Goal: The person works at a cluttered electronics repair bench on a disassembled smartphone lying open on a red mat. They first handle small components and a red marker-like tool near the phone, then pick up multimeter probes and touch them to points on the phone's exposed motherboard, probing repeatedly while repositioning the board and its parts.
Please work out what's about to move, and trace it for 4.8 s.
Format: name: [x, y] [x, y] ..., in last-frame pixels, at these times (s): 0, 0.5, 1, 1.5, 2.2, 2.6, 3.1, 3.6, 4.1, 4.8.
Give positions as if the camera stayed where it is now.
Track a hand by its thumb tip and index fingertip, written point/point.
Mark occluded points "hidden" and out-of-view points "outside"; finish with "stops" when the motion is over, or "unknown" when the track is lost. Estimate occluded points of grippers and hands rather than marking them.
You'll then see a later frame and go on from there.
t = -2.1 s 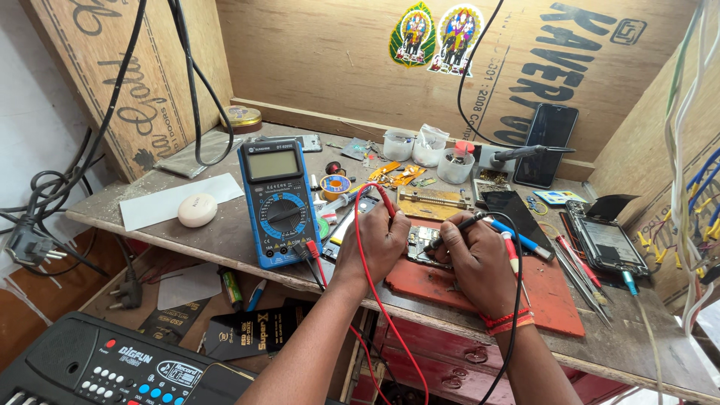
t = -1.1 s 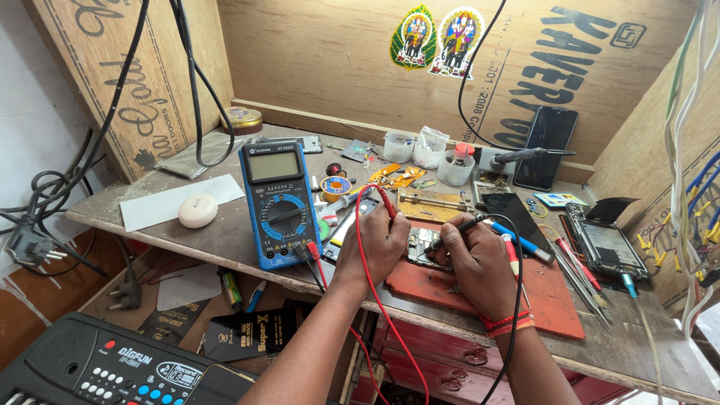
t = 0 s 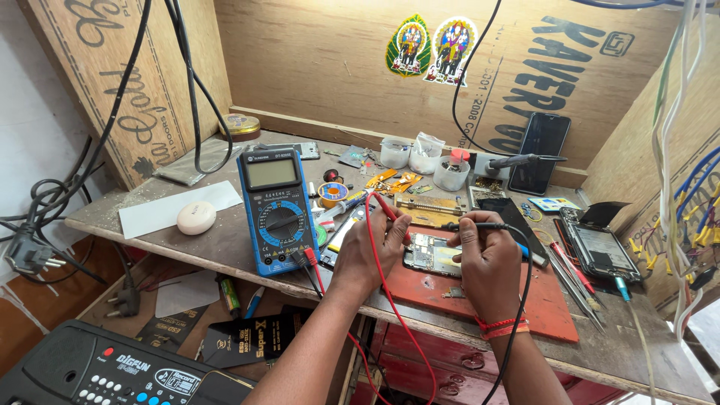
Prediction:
red multimeter probe: [389, 211] [403, 222] [414, 235] [415, 242] [428, 246] [428, 249] [444, 252] stops
black multimeter probe: [467, 227] [480, 232] [485, 241] [491, 250] [504, 253] [502, 254] [519, 257] [520, 259] [520, 255] [523, 254]
left hand: [408, 215]/[400, 223] [422, 227]/[413, 231] [433, 240]/[420, 244] [435, 252]/[423, 255] [447, 255]/[433, 259] [447, 256]/[434, 260] [466, 260]/[450, 263] stops
right hand: [464, 219]/[459, 225] [469, 225]/[469, 230] [474, 235]/[473, 240] [481, 245]/[480, 250] [494, 248]/[492, 253] [494, 250]/[492, 254] [511, 254]/[508, 258] stops

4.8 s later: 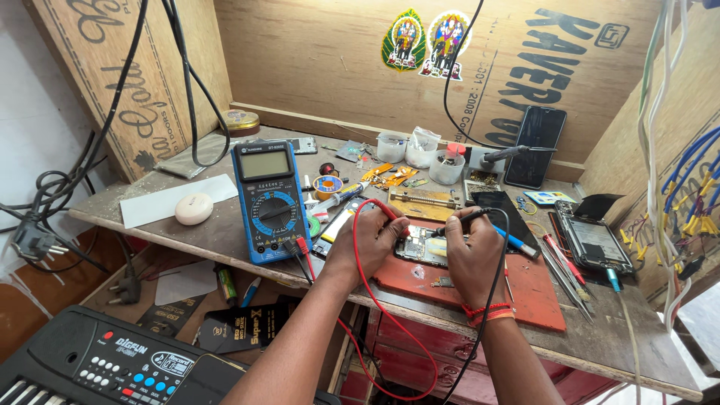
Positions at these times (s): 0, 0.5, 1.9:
black multimeter probe: [464, 219] [465, 217] [442, 218]
left hand: [407, 220]/[400, 225] [406, 215]/[400, 221] [408, 215]/[408, 211]
right hand: [453, 215]/[453, 220] [454, 212]/[452, 218] [433, 220]/[429, 199]

